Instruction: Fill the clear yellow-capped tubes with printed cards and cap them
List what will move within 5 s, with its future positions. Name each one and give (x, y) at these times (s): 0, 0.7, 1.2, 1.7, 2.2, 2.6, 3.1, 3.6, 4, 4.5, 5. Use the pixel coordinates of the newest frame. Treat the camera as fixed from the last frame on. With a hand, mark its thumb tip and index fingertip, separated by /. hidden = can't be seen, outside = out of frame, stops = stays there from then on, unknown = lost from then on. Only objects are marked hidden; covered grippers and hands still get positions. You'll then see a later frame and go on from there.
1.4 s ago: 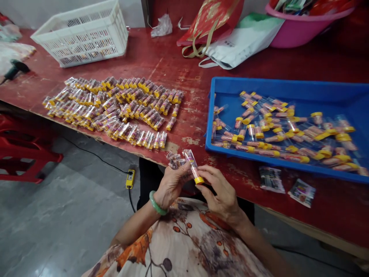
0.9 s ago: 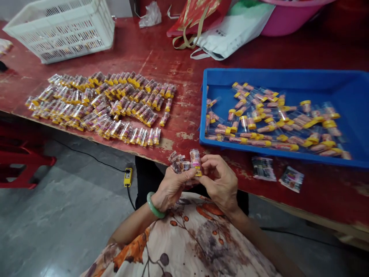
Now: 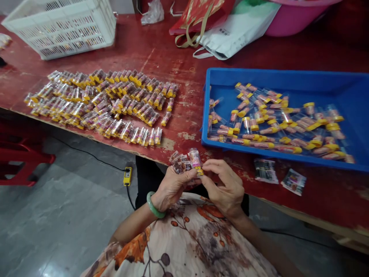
clear yellow-capped tube: (196, 162) (181, 156) (165, 109) hidden hidden hidden hidden hidden hidden hidden hidden
clear yellow-capped tube: hidden hidden hidden hidden (212, 101) (243, 108) (194, 147) (211, 158) (208, 169) (201, 170) (188, 165)
bunch of small printed cards: (180, 163) (168, 159) (143, 152) (144, 154) (165, 153) (169, 150) (176, 151) (170, 156) (172, 155) (169, 155) (169, 152)
left hand: (198, 170)/(195, 163) (185, 164)/(184, 158) (150, 144)/(156, 147) (151, 149)/(155, 151) (171, 148)/(173, 149) (181, 146)/(180, 147) (188, 150)/(187, 147) (179, 153)/(176, 149) (179, 151)/(176, 149) (178, 151)/(177, 150) (180, 153)/(180, 151)
right hand: (204, 173)/(203, 171) (190, 158)/(192, 150) (163, 104)/(167, 104) (141, 83)/(146, 87) (223, 102)/(217, 101) (237, 112)/(240, 113) (191, 153)/(199, 150) (211, 159)/(212, 140) (206, 172)/(216, 162) (197, 174)/(207, 170) (190, 176)/(189, 168)

